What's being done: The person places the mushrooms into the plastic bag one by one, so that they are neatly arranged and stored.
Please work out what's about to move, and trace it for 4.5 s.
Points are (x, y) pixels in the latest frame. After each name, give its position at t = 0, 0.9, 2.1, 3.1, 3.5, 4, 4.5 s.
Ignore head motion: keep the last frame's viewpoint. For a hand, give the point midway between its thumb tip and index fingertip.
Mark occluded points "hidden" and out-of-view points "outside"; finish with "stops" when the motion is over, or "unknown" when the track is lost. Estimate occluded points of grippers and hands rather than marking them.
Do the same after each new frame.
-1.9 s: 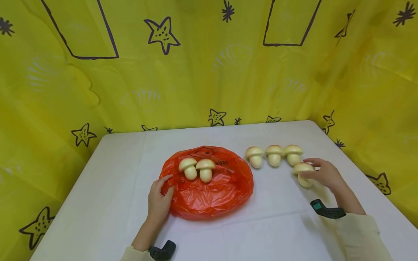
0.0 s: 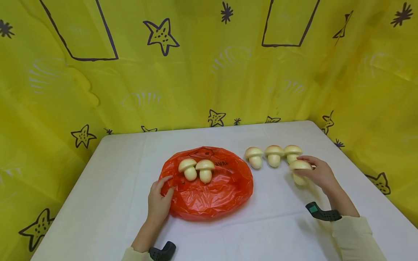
cream toy mushroom: (300, 172) (290, 168) (269, 166) (254, 165) (245, 165) (231, 166) (225, 168)
right hand: (300, 164) (289, 162) (267, 159) (253, 157) (244, 158) (230, 160) (224, 162)

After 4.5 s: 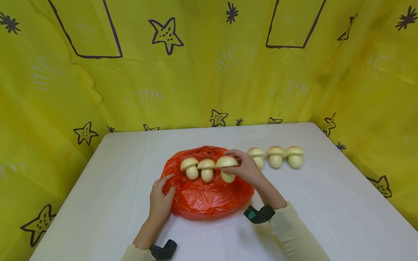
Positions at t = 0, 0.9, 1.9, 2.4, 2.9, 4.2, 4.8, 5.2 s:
right hand: (226, 162) (224, 164) (220, 168) (220, 169) (220, 168) (250, 149) (260, 147) (264, 148)

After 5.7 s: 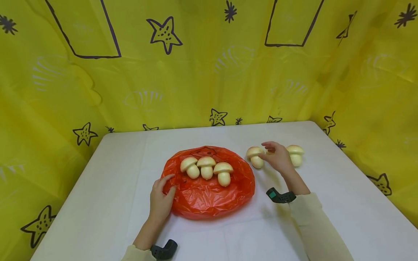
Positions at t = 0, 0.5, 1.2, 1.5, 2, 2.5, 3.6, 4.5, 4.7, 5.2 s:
cream toy mushroom: (256, 157) (256, 157) (254, 157) (253, 158) (253, 157) (254, 158) (251, 155) (218, 170) (212, 172) (201, 178)
right hand: (264, 150) (259, 151) (254, 152) (252, 153) (252, 152) (253, 152) (250, 150) (216, 164) (211, 167) (199, 172)

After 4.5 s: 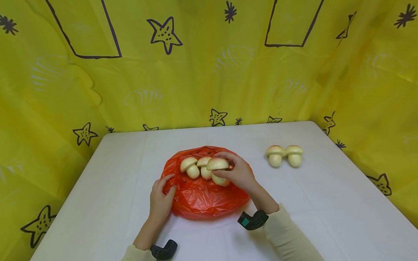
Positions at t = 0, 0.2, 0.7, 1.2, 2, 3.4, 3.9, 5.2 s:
cream toy mushroom: (218, 170) (212, 172) (201, 178) (195, 181) (191, 186) stops
right hand: (217, 164) (211, 166) (199, 172) (194, 175) (189, 180) (200, 176) (219, 163) (253, 150)

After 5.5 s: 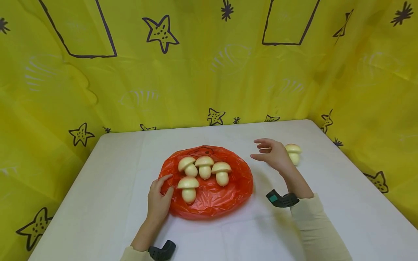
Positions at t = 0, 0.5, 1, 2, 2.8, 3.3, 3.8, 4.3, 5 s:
cream toy mushroom: (274, 153) (274, 153) (274, 153) (274, 153) (268, 154) (268, 155) (267, 156) (265, 157) (257, 160)
right hand: (257, 149) (270, 147) (279, 147) (278, 148) (270, 150) (267, 151) (267, 151) (266, 151) (256, 155)

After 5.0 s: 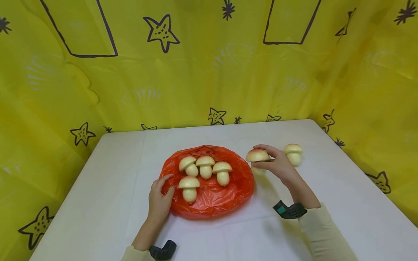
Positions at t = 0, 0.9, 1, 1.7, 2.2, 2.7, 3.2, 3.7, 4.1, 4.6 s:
cream toy mushroom: (258, 160) (233, 170) (228, 172) (215, 183) (210, 188) (209, 191) stops
right hand: (257, 155) (231, 164) (226, 166) (213, 178) (209, 183) (208, 186) (207, 187) (211, 185) (225, 175) (238, 164)

